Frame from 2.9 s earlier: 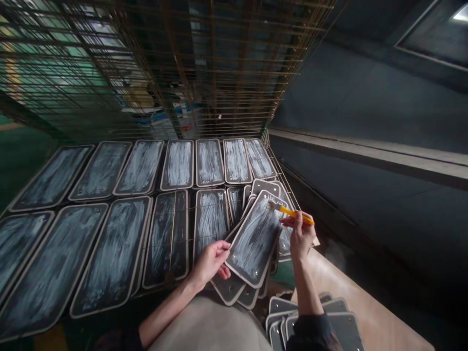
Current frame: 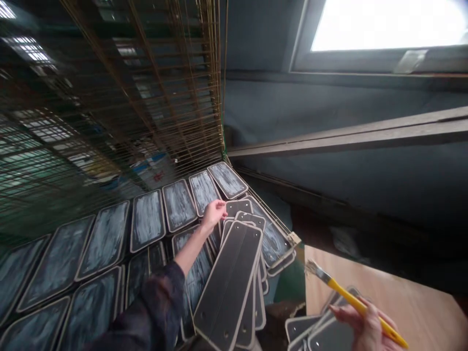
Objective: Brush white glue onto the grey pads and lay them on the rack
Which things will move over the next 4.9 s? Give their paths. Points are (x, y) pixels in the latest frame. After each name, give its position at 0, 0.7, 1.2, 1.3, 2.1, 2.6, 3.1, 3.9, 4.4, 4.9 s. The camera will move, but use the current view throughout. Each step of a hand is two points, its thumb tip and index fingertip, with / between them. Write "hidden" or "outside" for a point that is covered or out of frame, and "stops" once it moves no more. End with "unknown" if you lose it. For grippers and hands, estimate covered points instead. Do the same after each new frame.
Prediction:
yellow-handled brush: (352, 300) outside outside outside outside outside outside outside outside (264, 251)
grey pad with pale border: (229, 284) (227, 283) (231, 291) (232, 292) (236, 290) (235, 291) (236, 289) (234, 290) (232, 291) (235, 286)
left hand: (229, 209)/(228, 208) (224, 273)/(219, 259) (215, 304)/(206, 296) (215, 305)/(206, 297) (210, 332)/(205, 308) (213, 334)/(204, 318) (212, 333)/(204, 320) (212, 334)/(203, 329) (210, 335)/(203, 334) (210, 325)/(206, 329)
right hand: (373, 315)/(366, 311) outside unknown

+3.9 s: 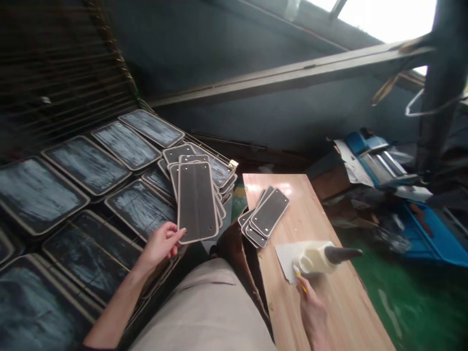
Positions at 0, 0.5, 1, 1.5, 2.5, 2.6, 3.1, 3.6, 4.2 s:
yellow-handled brush: (300, 279) (252, 202) (212, 164) (216, 206) (192, 175) (195, 185) (192, 200) (204, 198) (204, 182)
left hand: (188, 230)/(180, 235) (186, 231)/(181, 237) (184, 228)/(182, 236) (183, 229)/(181, 235) (182, 228)/(181, 234) stops
right hand: (298, 284)/(297, 277) (258, 207)/(256, 200) (212, 166)/(209, 164) (222, 208)/(217, 209) (195, 179)/(193, 178) (199, 186)/(196, 186) (196, 204)/(192, 204) (212, 194)/(209, 195) (210, 187)/(205, 187)

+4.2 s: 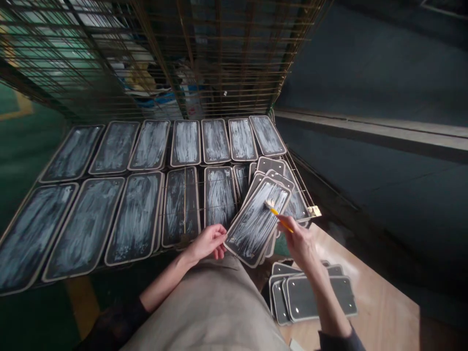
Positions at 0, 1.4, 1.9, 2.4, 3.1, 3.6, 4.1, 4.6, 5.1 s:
yellow-handled brush: (279, 215) hidden (319, 219) (304, 218) (281, 217) (268, 264) (285, 191) (266, 208) (255, 219)
grey pad with pale border: (257, 220) (233, 220) (180, 212) stops
left hand: (230, 235)/(225, 237) (199, 232)/(203, 223) (160, 246)/(158, 240) (170, 252)/(165, 247) (238, 248)/(233, 252) (238, 247)/(233, 253) (240, 246)/(233, 252) (238, 245)/(232, 250) (236, 244)/(231, 249)

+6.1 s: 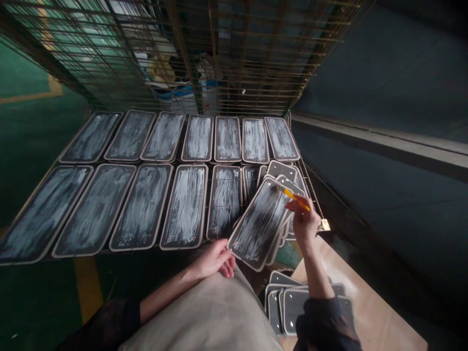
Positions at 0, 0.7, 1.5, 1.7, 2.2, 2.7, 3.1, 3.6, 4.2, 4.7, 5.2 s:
yellow-handled brush: (294, 197) (269, 243) (304, 230) (298, 227) (292, 197) (329, 221) (320, 238) (314, 240) (303, 236) (312, 236) (381, 316)
grey pad with pale border: (260, 223) (261, 223) (261, 222) (260, 224) (259, 225) (260, 227) (255, 221) (251, 215) (256, 210) (254, 205) (226, 199)
stack of grey pads: (276, 209) (276, 209) (276, 209) (276, 209) (276, 209) (276, 209) (276, 209) (276, 209) (279, 218) (276, 219) (312, 274)
grey pad with pale border: hidden hidden hidden hidden hidden hidden hidden (274, 218) (276, 217) (276, 216) (326, 262)
left hand: (237, 248)/(232, 254) (238, 249)/(234, 254) (239, 251)/(235, 254) (241, 250)/(237, 253) (240, 250)/(237, 252) (238, 250)/(239, 251) (236, 240)/(233, 237) (229, 235)/(229, 233) (234, 230)/(231, 228) (227, 227)/(223, 225) (216, 231)/(216, 223)
right hand: (296, 204)/(293, 198) (277, 255)/(271, 248) (309, 239)/(307, 232) (303, 235)/(300, 226) (300, 203)/(296, 198) (314, 228)/(313, 218) (308, 244)/(305, 233) (288, 233)/(293, 234) (283, 222)/(289, 230) (285, 227)/(293, 234) (321, 282)/(339, 298)

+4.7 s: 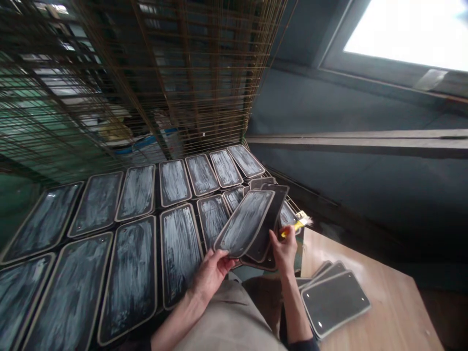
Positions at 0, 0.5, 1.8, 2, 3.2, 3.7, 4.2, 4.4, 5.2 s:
yellow-handled brush: (295, 227) (355, 262) outside outside outside outside outside outside outside
grey pad with pale border: (244, 223) (217, 227) (213, 228) stops
stack of grey pads: (265, 225) (304, 255) outside outside (333, 310) (328, 309) (328, 309) (335, 309) (335, 309)
grey pad with pale border: (265, 223) (311, 242) outside (306, 342) (332, 300) (324, 300) (323, 300) (329, 299) (338, 301)
left hand: (228, 251)/(224, 250) (220, 259)/(217, 253) (291, 322)/(296, 321) (307, 326)/(309, 318) (349, 285)/(348, 283) (357, 279)/(355, 282) (356, 280)/(358, 282) (361, 273)/(359, 273) (308, 271)/(299, 275)
right hand: (274, 229)/(282, 232) (314, 260)/(331, 266) outside outside outside unknown

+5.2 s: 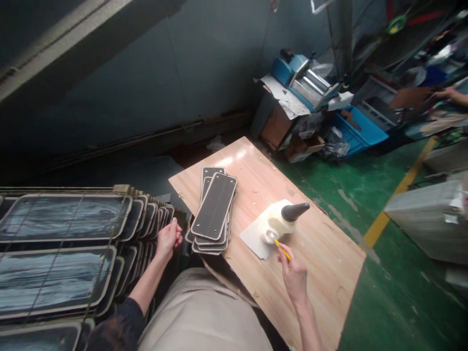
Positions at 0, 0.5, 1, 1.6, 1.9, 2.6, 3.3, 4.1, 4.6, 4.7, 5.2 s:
yellow-handled brush: (282, 248) (275, 250) (288, 254) (284, 253) (292, 259) (246, 202) (218, 188) (215, 212) (202, 189) (203, 200) (200, 210)
grey pad with pale border: (214, 206) (214, 206) (214, 207) (214, 210) (211, 217) (206, 214) stops
left hand: (180, 220)/(181, 228) (182, 220)/(180, 224) (195, 220)/(193, 221) (198, 228)/(195, 230) (195, 236)/(193, 239) (189, 234)/(189, 237) (196, 239)/(191, 242) stops
right hand: (282, 253)/(280, 246) (277, 256)/(273, 248) (294, 259)/(291, 254) (297, 265)/(294, 264) (297, 262)/(292, 261) (251, 204)/(251, 200) (217, 191)/(216, 188) (219, 211)/(217, 211) (203, 193)/(204, 192) (204, 199)/(204, 199) (202, 214)/(200, 212)

